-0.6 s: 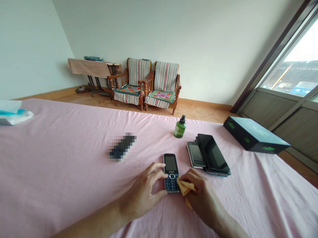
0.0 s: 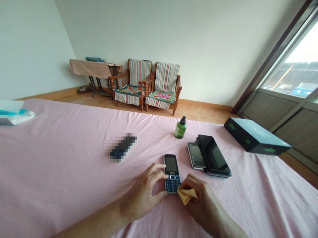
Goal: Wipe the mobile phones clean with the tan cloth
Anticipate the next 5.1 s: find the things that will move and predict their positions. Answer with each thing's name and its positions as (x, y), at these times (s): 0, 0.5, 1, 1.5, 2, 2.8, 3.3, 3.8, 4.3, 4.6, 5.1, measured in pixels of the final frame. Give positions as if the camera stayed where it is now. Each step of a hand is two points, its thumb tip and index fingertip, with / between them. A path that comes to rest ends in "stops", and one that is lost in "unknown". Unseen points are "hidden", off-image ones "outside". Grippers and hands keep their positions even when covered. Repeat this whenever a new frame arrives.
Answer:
tan cleaning cloth: (186, 195) (185, 192) (184, 190) (185, 192) (185, 195) (179, 190) (173, 201) (168, 161) (173, 195) (181, 184) (182, 186)
left hand: (164, 192)/(171, 181) (164, 193)/(171, 181) (164, 193)/(171, 181) (164, 193)/(171, 181) (163, 193)/(171, 180) (164, 191)/(172, 175) (161, 191)/(171, 172) (163, 194)/(166, 173) (164, 193)/(168, 174) (162, 195)/(171, 177) (165, 189)/(171, 178)
right hand: (187, 196)/(180, 198) (187, 192)/(181, 194) (186, 191)/(178, 191) (186, 195)/(180, 195) (186, 197)/(179, 197) (183, 190)/(171, 187) (170, 196)/(163, 199) (172, 158)/(163, 158) (169, 191)/(163, 195) (176, 184)/(172, 186) (177, 185)/(171, 185)

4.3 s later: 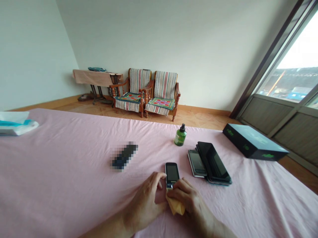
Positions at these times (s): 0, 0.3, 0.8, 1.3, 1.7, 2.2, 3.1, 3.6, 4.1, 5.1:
tan cleaning cloth: (175, 205) (183, 193) (184, 195) (191, 181) (191, 178) (179, 176) (173, 187) (179, 172) (170, 209) (179, 199)
left hand: (166, 203)/(170, 183) (165, 205)/(173, 186) (168, 199)/(173, 187) (162, 193)/(169, 189) (163, 197)/(173, 196) (164, 197)/(173, 194) (164, 195)/(172, 195) (164, 194)/(174, 194) (159, 194)/(166, 181) (160, 191)/(163, 193)
right hand: (171, 201)/(166, 205) (178, 193)/(174, 195) (179, 194)/(173, 194) (188, 180)/(183, 177) (190, 179)/(184, 175) (181, 174)/(173, 171) (180, 185)/(168, 176) (183, 172)/(174, 164) (171, 203)/(160, 192) (182, 196)/(171, 184)

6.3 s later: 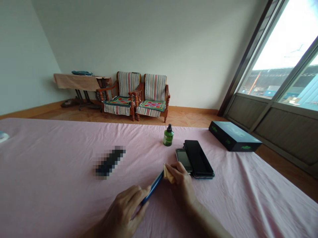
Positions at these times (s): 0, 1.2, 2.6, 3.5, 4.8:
blue keypad mobile phone: (154, 186) (151, 182) (151, 182) (149, 179) (152, 187)
tan cleaning cloth: (169, 175) (167, 178) (154, 192) (168, 175) (169, 178)
left hand: (143, 200)/(154, 192) (142, 194)/(148, 186) (140, 194)/(147, 179) (141, 185)/(144, 175) (148, 204)/(155, 185)
right hand: (170, 173)/(162, 166) (170, 177)/(165, 183) (157, 188)/(147, 180) (168, 174)/(164, 180) (172, 180)/(163, 169)

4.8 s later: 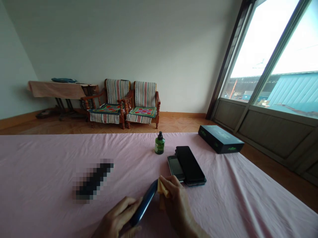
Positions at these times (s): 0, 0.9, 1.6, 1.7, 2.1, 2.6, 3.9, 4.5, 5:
blue keypad mobile phone: (145, 203) (145, 202) (146, 193) (146, 198) (147, 194) (147, 201) (146, 193) (144, 198) (140, 202)
tan cleaning cloth: (163, 190) (159, 190) (147, 213) (155, 196) (147, 219) (161, 189) (143, 226) (150, 212) (156, 211)
left hand: (141, 224)/(148, 201) (140, 223)/(151, 208) (134, 224)/(143, 221) (135, 224)/(145, 220) (134, 224)/(144, 222) (138, 230)/(149, 227) (133, 219)/(139, 223) (132, 213)/(140, 206) (136, 211)/(139, 207)
right hand: (166, 191)/(156, 181) (165, 188)/(154, 181) (154, 207)/(139, 200) (162, 193)/(148, 185) (154, 213)/(137, 205) (165, 186)/(154, 178) (148, 216)/(134, 210) (155, 210)/(144, 194) (152, 211)/(146, 194)

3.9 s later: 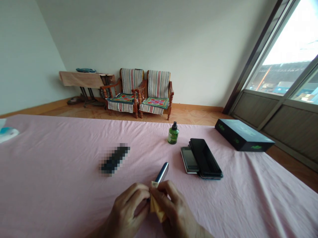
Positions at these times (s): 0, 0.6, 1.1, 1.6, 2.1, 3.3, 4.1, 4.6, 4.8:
blue keypad mobile phone: (159, 177) (158, 181) (155, 184) (159, 183) (159, 181) (157, 182) (160, 182) (160, 183) (160, 178)
tan cleaning cloth: (157, 205) (163, 195) (170, 195) (174, 190) (176, 186) (166, 191) (169, 192) (170, 197) (170, 197)
left hand: (148, 197)/(153, 202) (146, 192)/(154, 188) (151, 191)/(154, 188) (149, 188)/(157, 183) (150, 183)/(156, 176) (149, 191)/(157, 184) (150, 191)/(160, 186) (151, 195)/(163, 191) (154, 194)/(165, 194)
right hand: (161, 198)/(148, 190) (168, 194)/(158, 178) (166, 194)/(160, 178) (171, 191)/(166, 173) (175, 185)/(170, 168) (174, 192)/(164, 176) (177, 192)/(166, 180) (173, 192)/(165, 188) (173, 191)/(165, 192)

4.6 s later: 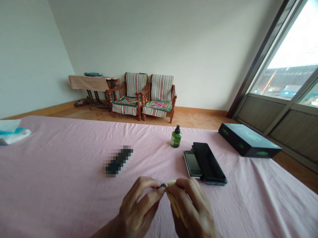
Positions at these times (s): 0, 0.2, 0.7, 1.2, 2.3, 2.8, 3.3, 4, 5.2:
blue keypad mobile phone: (163, 186) (163, 180) (163, 180) (165, 181) (163, 180) (162, 178) (161, 178) (162, 179) (162, 183)
tan cleaning cloth: (173, 200) (173, 200) (175, 202) (167, 207) (177, 197) (172, 204) (184, 193) (176, 199) (186, 187)
left hand: (155, 197)/(166, 194) (157, 197)/(168, 197) (158, 191)/(165, 188) (157, 192)/(162, 180) (157, 189)/(165, 189) (158, 189)/(165, 190) (155, 187)/(161, 186) (157, 189)/(165, 189) (157, 195)/(167, 190)
right hand: (176, 195)/(168, 190) (176, 195)/(168, 195) (176, 200)/(167, 189) (176, 205)/(166, 190) (177, 197)/(169, 189) (175, 198)/(166, 191) (181, 188)/(175, 185) (177, 196)/(167, 189) (186, 185)/(178, 181)

